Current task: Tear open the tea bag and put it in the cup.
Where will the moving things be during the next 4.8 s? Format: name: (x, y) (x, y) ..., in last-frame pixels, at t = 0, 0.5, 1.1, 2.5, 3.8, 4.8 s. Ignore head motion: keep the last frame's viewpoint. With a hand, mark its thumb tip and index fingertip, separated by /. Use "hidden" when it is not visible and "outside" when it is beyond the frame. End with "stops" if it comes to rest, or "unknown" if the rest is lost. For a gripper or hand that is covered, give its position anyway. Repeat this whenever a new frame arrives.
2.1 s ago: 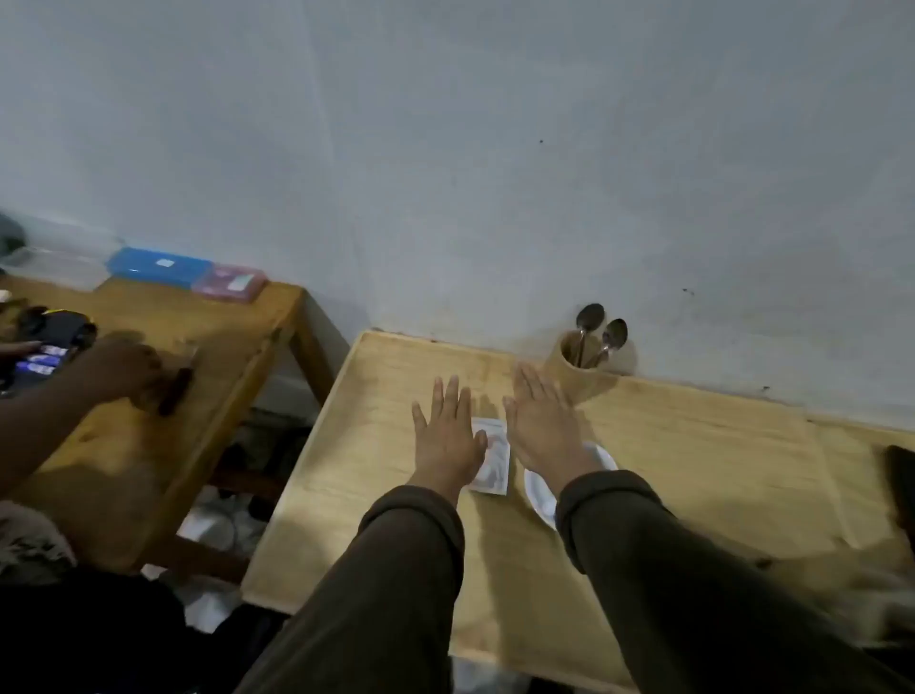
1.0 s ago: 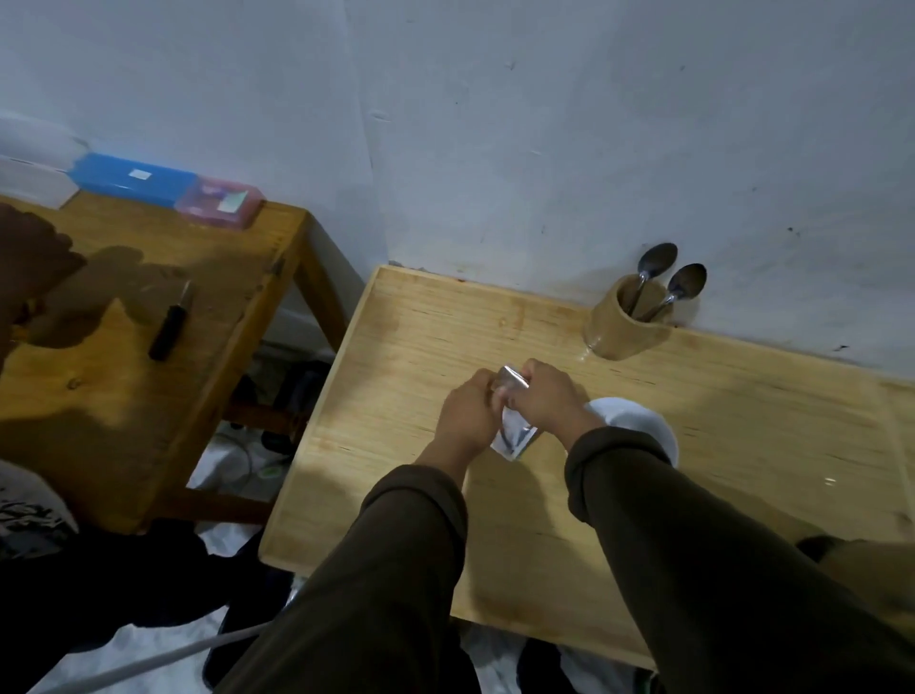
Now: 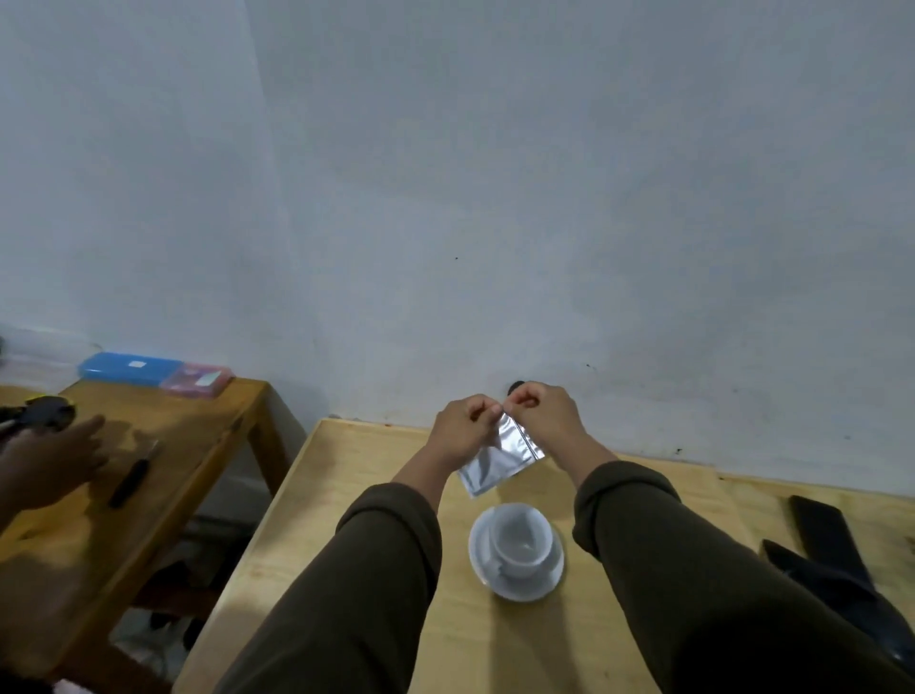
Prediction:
silver foil tea sachet: (499, 455) (507, 447) (475, 449) (517, 550) (527, 502) (533, 503)
left hand: (497, 408)/(504, 419) (501, 395)/(519, 401) (466, 402)/(483, 400) (495, 509)/(490, 517) (492, 449)/(515, 488) (503, 450)/(520, 498)
right hand: (506, 407)/(504, 407) (520, 393)/(516, 395) (488, 434)/(489, 439) (529, 571)/(522, 534) (542, 517)/(552, 532) (543, 519)/(552, 533)

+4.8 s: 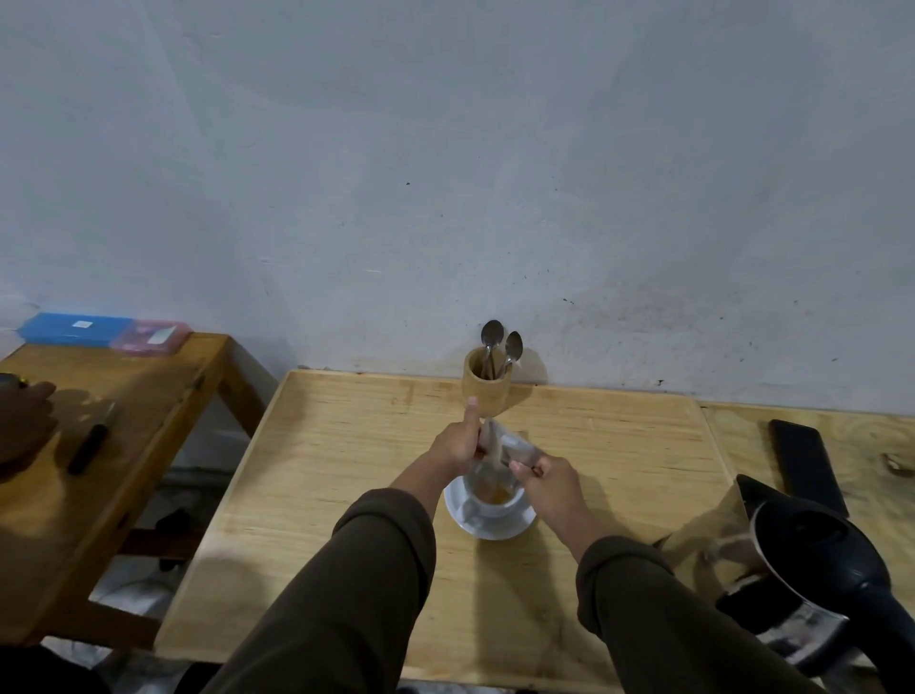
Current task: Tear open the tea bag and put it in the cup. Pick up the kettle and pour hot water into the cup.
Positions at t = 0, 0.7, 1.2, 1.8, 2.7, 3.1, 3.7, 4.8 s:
silver foil tea sachet: (505, 448) (503, 451) (505, 456) (433, 456) (413, 487) (406, 490) stops
steel electric kettle with black handle: (783, 590) (783, 590) (783, 590) (783, 590) (783, 590) (783, 590) (756, 590) (633, 521)
left hand: (473, 395)/(493, 442) (471, 396)/(492, 454) (485, 437)/(485, 454) (415, 453)/(416, 449) (399, 503)/(398, 496) (451, 577)/(423, 534) (566, 688)/(529, 644) (451, 555)/(431, 523)
right hand: (514, 463)/(522, 478) (508, 464)/(503, 464) (518, 463)/(525, 409) (449, 466)/(443, 463) (428, 498)/(425, 499) (541, 520)/(533, 497) (873, 685)/outside (687, 475)/(681, 463)

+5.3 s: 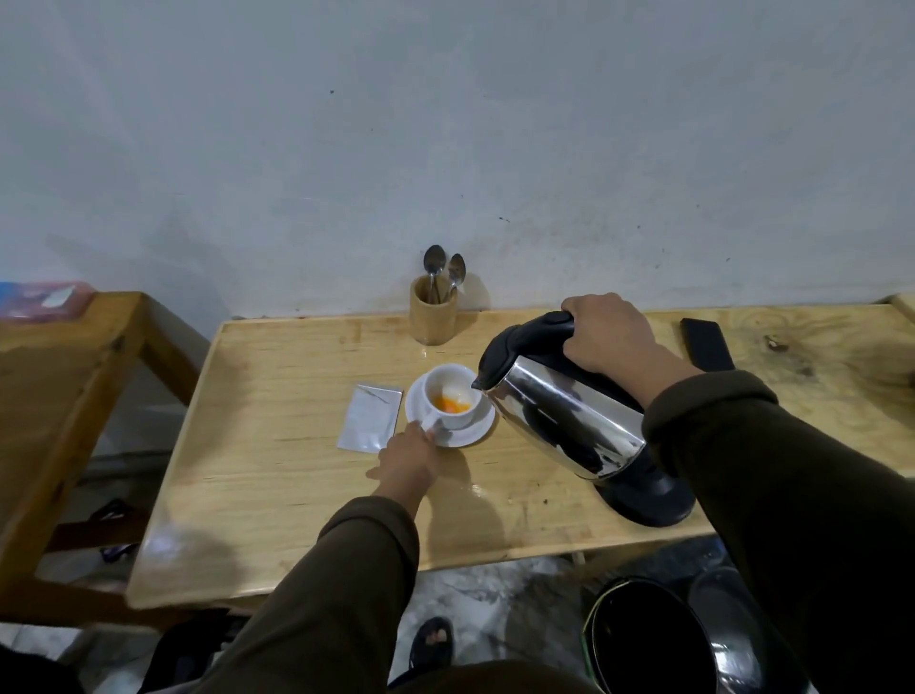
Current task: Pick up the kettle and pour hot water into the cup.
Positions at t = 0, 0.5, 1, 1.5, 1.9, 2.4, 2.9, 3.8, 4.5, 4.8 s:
steel electric kettle with black handle: (568, 399) (559, 395) (558, 394) (561, 394) (561, 395) (563, 398) (579, 402) (689, 431) (687, 442) (691, 443)
left hand: (429, 425)/(418, 435) (435, 421)/(424, 438) (435, 423)/(423, 435) (433, 422)/(422, 438) (430, 428)/(420, 436) (435, 427)/(424, 440) (437, 434)/(414, 429) (521, 517)/(497, 503) (520, 513)/(493, 495) (524, 506)/(510, 499)
right hand: (578, 333)/(572, 328) (561, 326)/(555, 322) (561, 326)/(556, 320) (563, 326)/(559, 319) (563, 329)/(558, 319) (565, 329)/(561, 321) (622, 345)/(611, 330) (788, 467)/(791, 456) (771, 487)/(787, 481) (757, 456)/(791, 427)

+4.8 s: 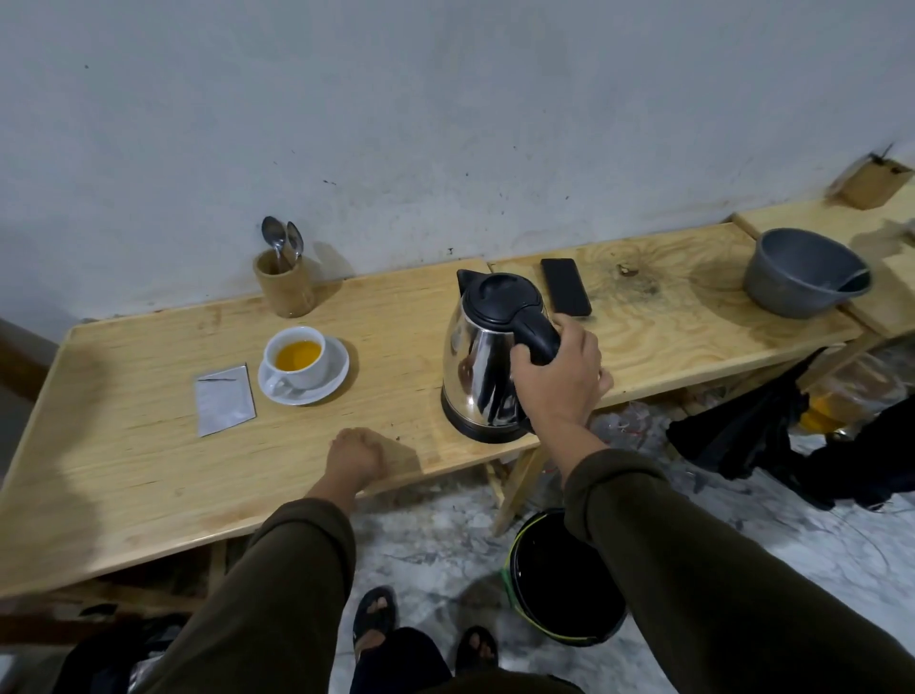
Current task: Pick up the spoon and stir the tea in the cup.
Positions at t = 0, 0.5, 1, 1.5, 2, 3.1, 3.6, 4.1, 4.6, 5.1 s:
steel electric kettle with black handle: (495, 355) (453, 319) stops
metal spoon: (296, 255) (296, 255) (296, 255) (296, 255) (292, 250) (296, 350) (293, 353) (292, 335) (286, 341) (279, 334)
left hand: (369, 444)/(365, 443) (292, 399)/(269, 406) (263, 367)/(244, 376) (276, 371)/(266, 388) (276, 373)/(258, 387) (280, 373)/(277, 395) stops
right hand: (520, 348)/(551, 319) (364, 310)/(360, 288) (299, 272)/(298, 270) (291, 248)/(295, 248) (298, 241)/(300, 247) (281, 341)/(308, 333) (300, 336)/(307, 328) (302, 309)/(297, 316) (292, 312)/(288, 320) (279, 314)/(275, 319)

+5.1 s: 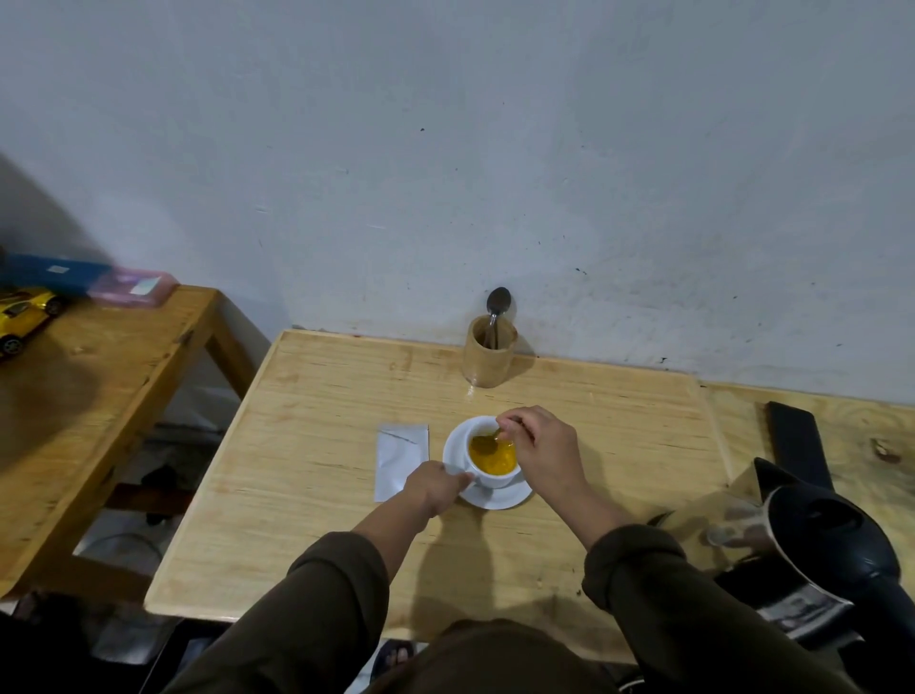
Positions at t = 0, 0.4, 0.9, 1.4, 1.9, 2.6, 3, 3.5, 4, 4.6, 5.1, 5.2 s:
metal spoon: (497, 438) (503, 436) (509, 435) (510, 442) (508, 443) (502, 435) (508, 439) (507, 438) (509, 448) (505, 461) (521, 492) (520, 494)
right hand: (508, 420)/(500, 422) (512, 419)/(504, 419) (520, 419)/(508, 419) (518, 419)/(507, 422) (514, 420)/(505, 423) (510, 425)/(500, 423) (517, 418)/(506, 421) (517, 418)/(508, 423) (522, 417)/(511, 424) (520, 448)/(514, 455) (550, 513)/(535, 513) (549, 529)/(535, 527)

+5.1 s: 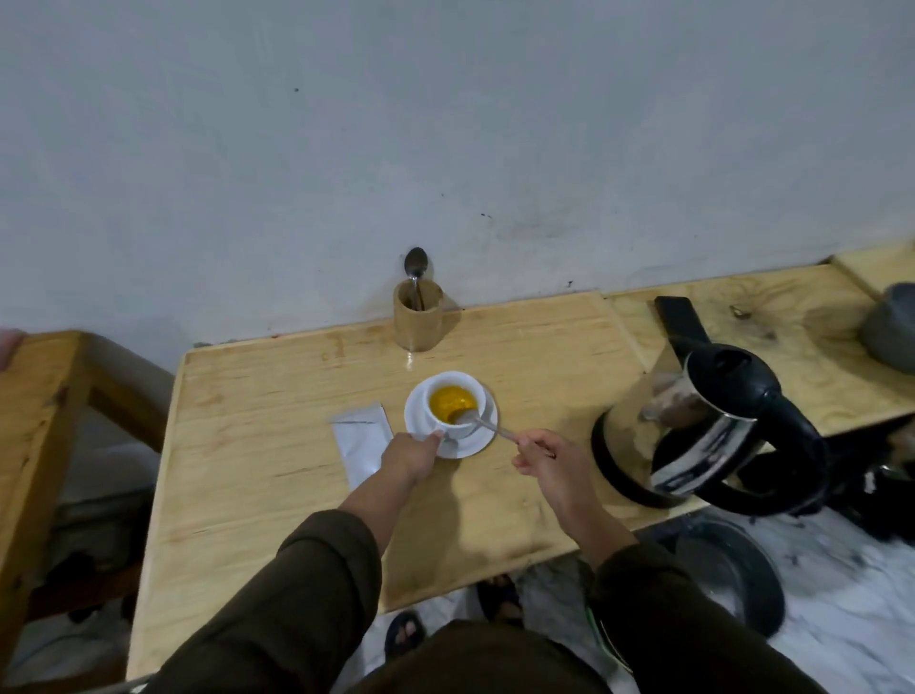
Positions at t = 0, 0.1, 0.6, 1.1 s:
metal spoon: (493, 428) (493, 431) (505, 438) (528, 412)
right hand: (522, 437)/(512, 441) (525, 451)/(514, 453) (524, 482)/(522, 474) (533, 441)/(540, 439)

